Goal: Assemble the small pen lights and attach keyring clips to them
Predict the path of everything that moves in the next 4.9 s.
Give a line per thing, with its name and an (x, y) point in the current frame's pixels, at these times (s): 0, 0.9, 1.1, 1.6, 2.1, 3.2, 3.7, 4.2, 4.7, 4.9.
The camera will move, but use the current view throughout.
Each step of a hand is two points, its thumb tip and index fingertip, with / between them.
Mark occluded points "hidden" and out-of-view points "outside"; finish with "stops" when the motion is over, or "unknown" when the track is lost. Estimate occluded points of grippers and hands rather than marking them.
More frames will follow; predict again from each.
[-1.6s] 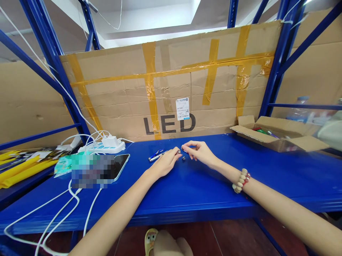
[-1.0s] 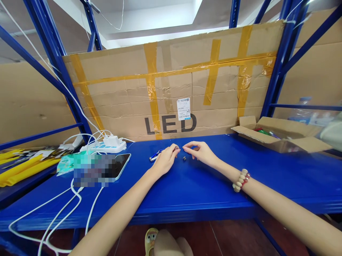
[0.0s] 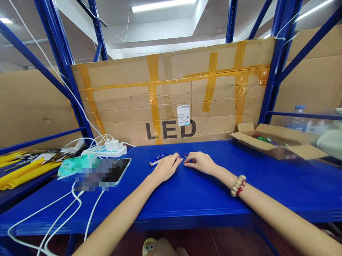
red pen light barrel: hidden (178, 158) (180, 161) (181, 166) (181, 165) (180, 160) (182, 164) (181, 162) stops
small silver cap: (185, 164) (182, 157) (184, 161) (184, 166) (184, 165) (182, 159) (183, 163) (182, 162) stops
left hand: (182, 159)/(180, 163) (181, 159)/(182, 162) (182, 163)/(184, 165) (182, 167)/(184, 168) (181, 165)/(184, 163) (181, 160)/(186, 158) (183, 165)/(186, 166) (182, 164)/(186, 163) stops
right hand: (185, 164)/(184, 165) (183, 157)/(183, 157) (185, 162)/(186, 161) (184, 164)/(187, 166) (183, 166)/(187, 169) (183, 159)/(185, 158) (183, 162)/(187, 162) stops

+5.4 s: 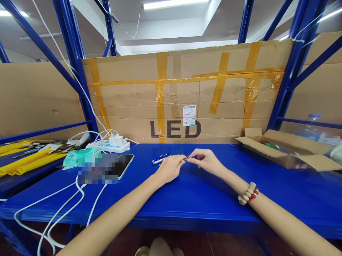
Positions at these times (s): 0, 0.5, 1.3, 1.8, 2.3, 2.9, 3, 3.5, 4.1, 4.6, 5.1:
red pen light barrel: (184, 159) (185, 166) (184, 166) (185, 164) (184, 160) (184, 162) (184, 163) (184, 157) (182, 158) (177, 154) (179, 160)
small silver cap: (186, 159) (188, 166) (187, 166) (186, 164) (186, 160) (185, 162) (185, 162) (184, 155) (184, 154) (180, 150) (183, 157)
left hand: (184, 161)/(187, 161) (186, 167)/(189, 166) (185, 167)/(186, 168) (184, 166)/(186, 168) (183, 162)/(185, 165) (186, 165)/(189, 160) (187, 166)/(189, 162) (183, 159)/(187, 159) (182, 156)/(187, 159) (178, 153)/(180, 159) (181, 160)/(181, 164)
right hand: (187, 160)/(188, 161) (188, 164)/(191, 167) (189, 164)/(190, 171) (185, 164)/(191, 174) (185, 160)/(190, 169) (186, 163)/(190, 165) (185, 162)/(191, 165) (185, 157)/(187, 156) (187, 156)/(185, 157) (182, 150)/(182, 154) (183, 158)/(186, 162)

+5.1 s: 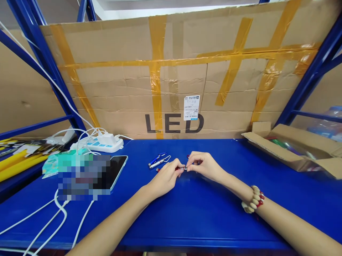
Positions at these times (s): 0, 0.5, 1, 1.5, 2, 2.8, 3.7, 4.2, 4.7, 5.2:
red pen light barrel: (180, 169) (179, 168) (180, 164) (166, 153) (178, 164) (164, 151) (182, 166) (182, 167) (182, 170) (180, 170)
small silver cap: (185, 169) (186, 168) (184, 163) (184, 162) (184, 162) (193, 167) stops
left hand: (181, 169)/(181, 173) (182, 169)/(185, 170) (181, 165)/(185, 165) (169, 152)/(173, 152) (183, 164)/(186, 167) (169, 149)/(169, 143) (185, 165)/(189, 166) (185, 165)/(189, 167) (187, 167)/(190, 169) (188, 167)/(188, 166)
right hand: (184, 167)/(187, 169) (184, 168)/(186, 172) (183, 163)/(185, 167) (189, 152)/(188, 150) (184, 162)/(183, 161) (192, 166)/(191, 167) (197, 159)/(195, 159) (194, 156)/(193, 157) (193, 159)/(192, 158) (191, 157)/(191, 158)

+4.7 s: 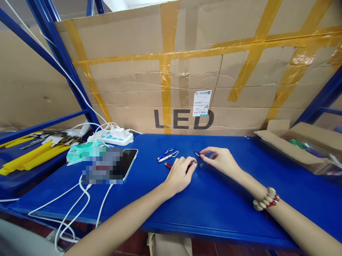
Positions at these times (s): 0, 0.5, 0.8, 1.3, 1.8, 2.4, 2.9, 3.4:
red pen light barrel: (190, 166) (188, 165) (190, 163) (193, 168) (192, 166) (188, 159) (181, 152) (180, 153)
left hand: (195, 164)/(197, 165) (196, 163)/(196, 163) (196, 164)/(198, 163) (194, 168)/(198, 170) (192, 167)/(198, 165) (189, 158)/(193, 161) (186, 150)/(188, 154) (185, 149)/(186, 153)
right hand: (201, 156)/(200, 155) (200, 154)/(199, 155) (198, 161)/(199, 160) (195, 168)/(198, 168) (193, 168)/(198, 169) (196, 156)/(196, 158) (204, 153)/(201, 154) (205, 155)/(203, 155)

